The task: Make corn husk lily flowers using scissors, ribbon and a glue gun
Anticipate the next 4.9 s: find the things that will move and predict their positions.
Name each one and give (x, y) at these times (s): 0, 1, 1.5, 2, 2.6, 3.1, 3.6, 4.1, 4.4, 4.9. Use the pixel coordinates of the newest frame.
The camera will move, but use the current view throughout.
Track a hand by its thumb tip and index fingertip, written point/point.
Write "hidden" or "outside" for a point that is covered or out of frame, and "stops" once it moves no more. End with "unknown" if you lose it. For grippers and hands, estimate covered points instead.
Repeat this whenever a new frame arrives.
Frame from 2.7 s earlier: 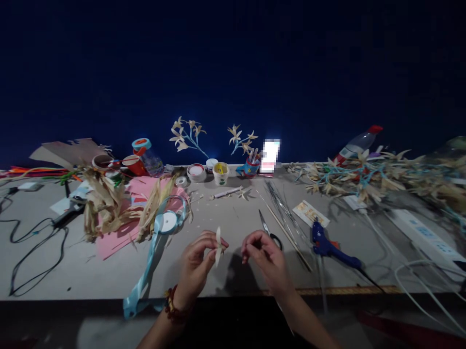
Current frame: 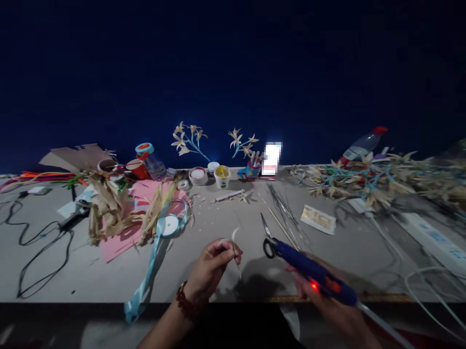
blue hot glue gun: (309, 270) (280, 277) (281, 280) (281, 281) (280, 283) (281, 283) (282, 283) (282, 284) (281, 283) (286, 293)
right hand: (297, 274)/(295, 264) (269, 283)/(274, 286) (268, 282)/(278, 287) (269, 285)/(279, 289) (269, 285)/(279, 289) (271, 286)/(282, 291) (272, 287)/(279, 288) (272, 289)/(279, 290) (271, 287)/(278, 287) (273, 292)/(281, 298)

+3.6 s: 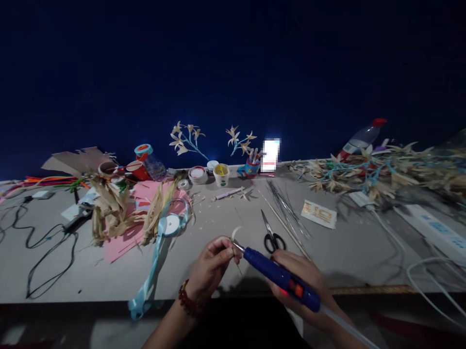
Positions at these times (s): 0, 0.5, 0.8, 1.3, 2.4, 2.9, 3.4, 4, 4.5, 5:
blue hot glue gun: (280, 276) (280, 277) (279, 277) (284, 285) (338, 239) (336, 243) stops
partly made corn husk lily: (233, 242) (233, 242) (233, 241) (230, 241) (186, 218) (205, 226) (163, 231) (187, 230) (190, 233) (218, 232)
left hand: (233, 249)/(233, 254) (234, 248)/(232, 252) (233, 247)/(231, 250) (232, 245)/(230, 247) (188, 225)/(186, 227) (204, 230)/(202, 235) (165, 231)/(164, 238) (185, 233)/(185, 235) (191, 237)/(191, 242) (219, 234)/(220, 239)
right hand: (270, 280)/(277, 281) (271, 282)/(278, 283) (269, 281)/(276, 280) (271, 285)/(279, 291) (342, 248)/(340, 234) (257, 247)/(254, 205) unknown

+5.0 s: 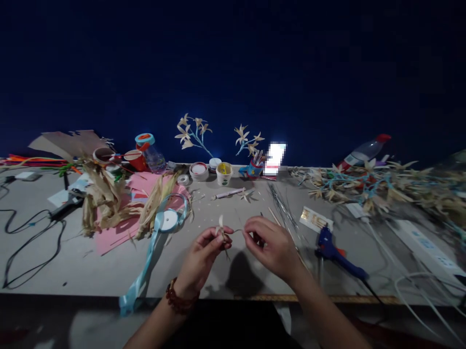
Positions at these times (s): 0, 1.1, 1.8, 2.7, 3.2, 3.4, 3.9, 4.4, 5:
partly made corn husk lily: (221, 234) (233, 240) (240, 254) stops
corn husk petal: (240, 231) (244, 238) (246, 239) (247, 242) (245, 242) (244, 242) (246, 239) stops
left hand: (223, 236)/(223, 241) (235, 245)/(236, 248) (241, 256)/(242, 262) stops
right hand: (248, 232)/(246, 237) (254, 243)/(250, 243) (250, 246)/(253, 247) (248, 241)/(250, 243) (245, 243)/(247, 243) (245, 242)/(246, 243) (247, 242)/(251, 247) (245, 243)/(247, 246) (247, 242)/(247, 244)

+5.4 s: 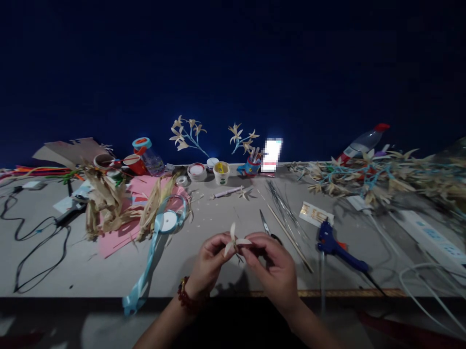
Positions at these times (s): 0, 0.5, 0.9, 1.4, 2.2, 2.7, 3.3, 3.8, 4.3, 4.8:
partly made corn husk lily: (234, 243) (238, 249) (240, 252) (238, 249) (238, 247) (223, 235) (176, 218) (149, 219) (111, 221) (233, 231)
corn husk petal: (244, 241) (248, 247) (249, 248) (248, 246) (247, 243) (229, 227) hidden hidden hidden (240, 223)
left hand: (234, 247)/(235, 248) (234, 251)/(239, 254) (234, 252)/(243, 252) (233, 251)/(240, 252) (235, 250)/(238, 252) (227, 240)/(228, 244) (178, 219)/(176, 220) unknown
right hand: (246, 248)/(244, 249) (246, 252)/(240, 254) (249, 259)/(241, 257) (248, 258)/(241, 254) (253, 254)/(249, 247) (281, 230)/(280, 235) (303, 226)/(300, 232) unknown

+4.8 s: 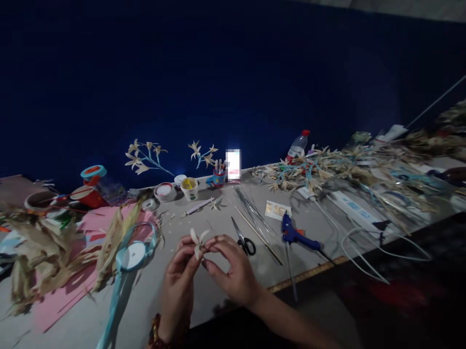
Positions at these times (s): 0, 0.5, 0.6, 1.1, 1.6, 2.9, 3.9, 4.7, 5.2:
blue hot glue gun: (295, 236) (295, 236) (295, 236) (295, 236) (295, 236) (295, 236) (295, 236) (296, 228) (329, 219)
partly made corn husk lily: (199, 246) (200, 246) (200, 244) (199, 248) (177, 248) (206, 245) (204, 245) (198, 241) (196, 239)
corn husk petal: (205, 236) (203, 235) (201, 234) (200, 238) (178, 239) (207, 237) (206, 237) (199, 234) (196, 231)
left hand: (199, 251)/(199, 248) (200, 253)/(200, 254) (202, 254)/(202, 254) (198, 257)/(200, 260) (178, 254)/(179, 255) (206, 254)/(207, 256) (206, 254)/(206, 256) (201, 250)/(200, 251) (198, 245)/(198, 248)
right hand: (206, 261)/(204, 252) (208, 256)/(208, 257) (209, 256)/(209, 259) (203, 260)/(202, 260) (202, 209)/(199, 210) (212, 250)/(212, 248) (238, 238)/(236, 235) (299, 234)/(298, 224) (312, 218)/(308, 220)

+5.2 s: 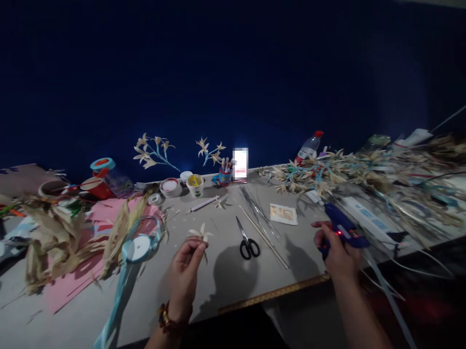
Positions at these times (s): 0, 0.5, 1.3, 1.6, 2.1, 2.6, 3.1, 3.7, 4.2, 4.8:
blue hot glue gun: (344, 227) (235, 269) (231, 266) (232, 267) (233, 267) (234, 269) stops
right hand: (325, 225)/(321, 227) (227, 276)/(225, 267) (226, 269)/(229, 267) (228, 271)/(231, 267) (229, 268)/(232, 269) (231, 271)/(232, 266) (232, 270)/(232, 266) (233, 270)/(233, 266) (232, 272)/(234, 270) (233, 273)/(236, 272)

